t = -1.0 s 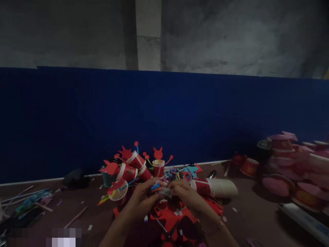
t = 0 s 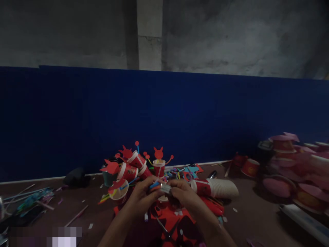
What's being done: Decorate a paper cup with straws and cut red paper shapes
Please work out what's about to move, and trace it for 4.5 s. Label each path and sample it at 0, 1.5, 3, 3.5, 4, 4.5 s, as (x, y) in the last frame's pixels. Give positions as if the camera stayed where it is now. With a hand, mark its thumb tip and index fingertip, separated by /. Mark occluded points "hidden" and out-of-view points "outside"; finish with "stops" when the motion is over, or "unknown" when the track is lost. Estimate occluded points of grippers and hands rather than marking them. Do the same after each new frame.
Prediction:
blue and orange straws: (155, 185) (153, 183) (159, 184) (162, 184) (165, 183) (161, 180)
clear tape roll: (166, 189) (165, 185) (168, 185) (170, 184) (172, 183) (174, 182)
left hand: (164, 191)/(166, 186) (160, 182)/(157, 189) (166, 183)/(168, 189) (167, 183)/(173, 193) (165, 183)/(170, 191) (164, 179)/(165, 189)
right hand: (168, 192)/(166, 197) (166, 193)/(159, 188) (169, 177)/(166, 181) (168, 178)/(166, 181) (169, 178)/(166, 185) (177, 171)/(173, 174)

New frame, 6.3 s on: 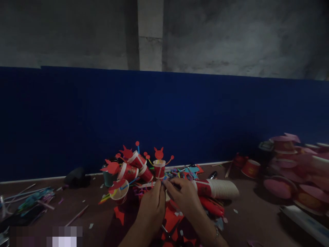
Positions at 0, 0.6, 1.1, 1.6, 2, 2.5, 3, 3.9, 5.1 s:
blue and orange straws: (164, 180) (163, 179) (165, 183) (167, 186) (168, 189) (161, 181) (162, 180) (170, 203) (159, 178)
clear tape roll: hidden (172, 188) (173, 190) (171, 194) (171, 196) (169, 195) (170, 197) (168, 184) (164, 187)
left hand: (163, 189)/(167, 185) (161, 180)/(166, 186) (165, 181)/(165, 194) (167, 185)/(167, 203) (167, 190)/(167, 208) (159, 180)/(157, 190) (161, 178)/(158, 189) (174, 202)/(164, 207) (158, 179)/(158, 186)
right hand: (165, 180)/(165, 189) (167, 195)/(161, 187) (171, 198)/(165, 189) (171, 194)/(162, 183) (170, 187)/(162, 185) (169, 189)/(167, 196) (168, 186)/(169, 199) (170, 176)/(164, 172) (164, 191)/(163, 182)

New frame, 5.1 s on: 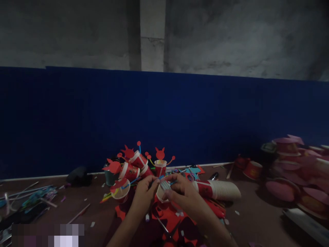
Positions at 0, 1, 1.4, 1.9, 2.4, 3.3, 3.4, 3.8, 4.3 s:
blue and orange straws: (161, 178) (158, 176) (159, 184) (164, 183) (163, 182) (158, 190) (155, 196) (161, 183) (164, 183)
clear tape roll: (166, 187) (169, 190) (170, 186) (173, 185) (171, 187) (177, 189) (177, 189) (177, 192) (176, 194)
left hand: (160, 179)/(160, 186) (160, 176)/(158, 184) (161, 178)/(158, 184) (164, 187)/(167, 180) (166, 183)/(170, 183) (162, 181)/(162, 181) (161, 181)/(161, 180) (163, 187)/(165, 179) (165, 187)/(165, 184)
right hand: (165, 191)/(165, 182) (168, 196)/(167, 188) (167, 188)/(165, 179) (169, 187)/(167, 176) (168, 189)/(165, 181) (171, 186)/(169, 182) (171, 188)/(168, 182) (172, 190)/(171, 197) (165, 191)/(163, 198)

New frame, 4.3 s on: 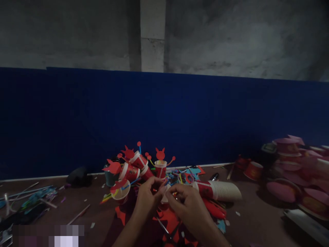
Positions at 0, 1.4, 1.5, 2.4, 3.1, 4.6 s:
right hand: (165, 192)/(164, 199) (172, 189)/(171, 199) (172, 189)/(171, 198) (176, 189)/(177, 198) (175, 190)/(175, 197) (175, 188)/(174, 197)

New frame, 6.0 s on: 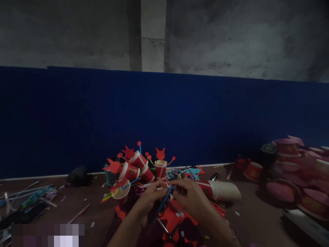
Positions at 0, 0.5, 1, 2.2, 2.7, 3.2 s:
blue and orange straws: (164, 200) (170, 189) (165, 182) (165, 184) (161, 191) (147, 215)
clear tape roll: (177, 191) (178, 191) hidden (175, 190) (164, 203) (152, 229)
left hand: (169, 186)/(165, 189) (171, 190)/(170, 187) (163, 186)/(166, 179) (169, 184)/(168, 190) (163, 192)/(161, 195) (153, 212)/(148, 217)
right hand: (174, 190)/(166, 184) (175, 190)/(172, 194) (169, 186)/(169, 192) (170, 189)/(165, 185) (178, 240)/(176, 239) unknown

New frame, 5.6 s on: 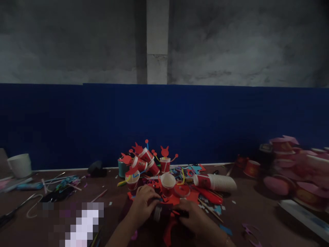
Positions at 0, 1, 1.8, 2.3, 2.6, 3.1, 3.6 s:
blue and orange straws: (156, 201) (148, 216) (155, 196) (156, 195) (158, 195) (164, 198) (164, 213)
clear tape roll: (158, 213) (161, 206) (161, 206) (161, 206) hidden hidden hidden
left hand: (160, 201)/(162, 200) (153, 183)/(161, 190) (161, 190)/(161, 197) unknown
right hand: (183, 220)/(170, 214) (183, 216)/(178, 203) (158, 195)/(159, 198) (157, 195)/(159, 198) (159, 195)/(162, 197) (165, 189)/(166, 193) (167, 185)/(166, 191)

